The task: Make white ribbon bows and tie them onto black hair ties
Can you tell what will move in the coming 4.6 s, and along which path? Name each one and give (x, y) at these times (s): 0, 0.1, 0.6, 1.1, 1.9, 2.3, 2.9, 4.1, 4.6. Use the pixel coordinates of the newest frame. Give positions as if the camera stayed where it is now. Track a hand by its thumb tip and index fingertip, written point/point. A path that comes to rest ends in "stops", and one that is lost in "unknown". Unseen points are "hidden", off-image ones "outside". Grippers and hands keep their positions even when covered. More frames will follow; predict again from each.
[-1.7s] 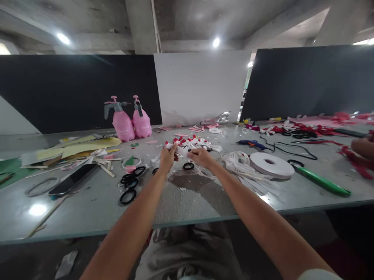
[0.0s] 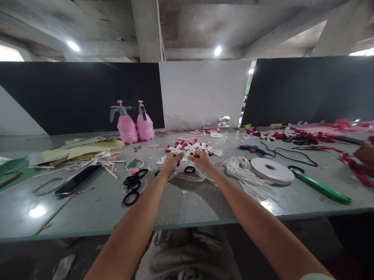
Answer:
white printed ribbon bow: (186, 157) (186, 157) (189, 160) (187, 156) (189, 152) (191, 144) (197, 130) (189, 148) (187, 148)
left hand: (183, 151)/(181, 159) (181, 150)/(179, 160) (189, 157)/(188, 157) (186, 155)/(187, 154) (174, 143)/(169, 152) (186, 136)/(181, 143) (186, 127)/(185, 136) (184, 142)/(184, 143) (186, 142)/(185, 144)
right hand: (188, 157)/(193, 161) (190, 154)/(196, 159) (189, 156)/(189, 160) (189, 155)/(190, 155) (210, 141)/(206, 147) (199, 142)/(202, 149) (219, 119)/(208, 125) (195, 143)/(195, 145) (190, 144)/(190, 147)

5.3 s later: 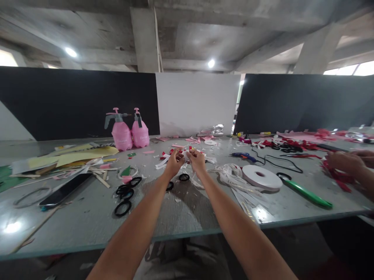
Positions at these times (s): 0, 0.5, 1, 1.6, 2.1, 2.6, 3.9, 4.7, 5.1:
left hand: (185, 159)/(183, 149) (184, 160)/(184, 152) (183, 159)/(183, 155) (183, 158)/(182, 157) (178, 155)/(178, 156) (175, 153)/(175, 156) (181, 158)/(181, 151) (180, 154)/(178, 156) (179, 153)/(176, 155)
right hand: (187, 153)/(187, 153) (184, 156)/(184, 160) (182, 163)/(183, 165) (186, 158)/(186, 158) (186, 156)/(187, 156) (188, 152)/(190, 152) (186, 158)/(185, 159) unknown

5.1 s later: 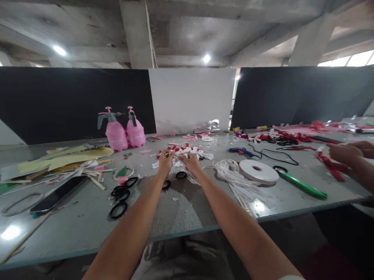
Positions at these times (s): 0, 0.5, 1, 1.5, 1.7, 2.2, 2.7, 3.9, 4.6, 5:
left hand: (174, 151)/(172, 153) (179, 154)/(177, 157) (179, 155)/(177, 158) (178, 156)/(177, 159) (177, 158)/(177, 159) (179, 159)/(179, 161) (176, 154)/(176, 157) (178, 153)/(176, 157) (177, 153)/(176, 158) (177, 156)/(176, 159)
right hand: (179, 156)/(178, 157) (182, 153)/(181, 153) (182, 155)/(183, 148) (182, 156)/(183, 158) (181, 157)/(182, 156) (182, 154)/(183, 157) (183, 154)/(184, 158) (181, 155)/(181, 157) stops

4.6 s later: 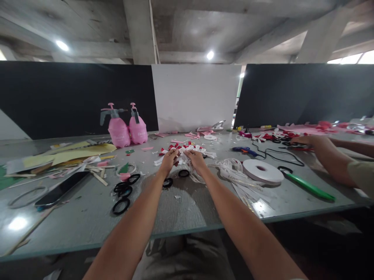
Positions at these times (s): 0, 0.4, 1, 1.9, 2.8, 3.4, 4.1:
left hand: (179, 151)/(179, 156) (179, 154)/(178, 156) (184, 155)/(183, 151) (183, 151)/(185, 150) (182, 151)/(179, 146) (187, 156)/(185, 157) (177, 150)/(178, 152)
right hand: (184, 152)/(183, 155) (183, 153)/(182, 156) (184, 152)/(184, 154) (183, 154)/(184, 148) (185, 153)/(184, 152) (186, 150)/(186, 150) (182, 155)/(181, 153)

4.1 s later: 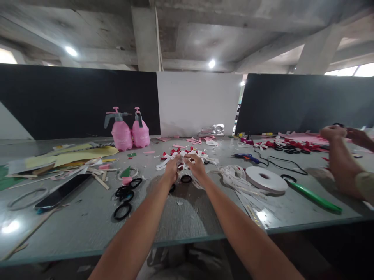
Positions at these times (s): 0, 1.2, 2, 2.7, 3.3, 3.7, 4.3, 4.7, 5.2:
white printed ribbon bow: (183, 162) (189, 163) (192, 184) (192, 183) (190, 184) (188, 168) (204, 166) (200, 161) (196, 159)
blue hot glue gun: (248, 158) (248, 158) (248, 158) (248, 158) (248, 158) (248, 158) (248, 158) (248, 158) (232, 155)
left hand: (181, 155)/(181, 157) (187, 166)/(189, 157) (181, 190)/(183, 169) (192, 196)/(182, 165) (188, 197)/(179, 168) (189, 168)/(183, 158) (202, 172)/(201, 167) (200, 158)/(198, 164) (195, 155)/(195, 159)
right hand: (185, 160)/(184, 158) (195, 164)/(190, 157) (207, 191)/(201, 168) (207, 183)/(197, 164) (206, 190)/(195, 166) (201, 175)/(196, 170) (210, 158)/(210, 167) (206, 153)/(207, 162) unknown

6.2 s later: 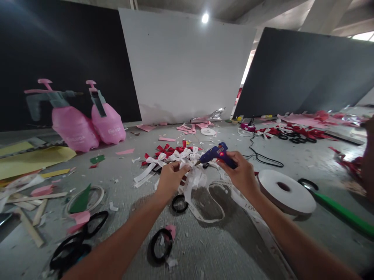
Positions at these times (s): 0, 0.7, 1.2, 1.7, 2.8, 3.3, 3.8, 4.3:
white printed ribbon bow: (194, 175) (195, 175) (195, 176) (187, 163) (179, 166) (183, 173) (187, 168) (192, 165)
blue hot glue gun: (217, 154) (217, 155) (220, 155) (265, 120) (248, 155) stops
black hair tie: (179, 204) (179, 204) (179, 204) (179, 204) (202, 175) (197, 173) (196, 174) (195, 177)
left hand: (191, 166)/(189, 169) (191, 167)/(190, 171) (193, 168)/(191, 171) (185, 161)/(183, 163) (177, 158)/(176, 159) (186, 165)/(185, 167) (191, 169)/(189, 169) (192, 174)/(189, 165)
right hand: (219, 163)/(224, 155) (220, 162)/(225, 156) (221, 162)/(227, 154) (262, 127)/(270, 124) (202, 172)/(197, 169) (197, 168)/(196, 166) (197, 169)/(197, 168) (194, 173)/(197, 156)

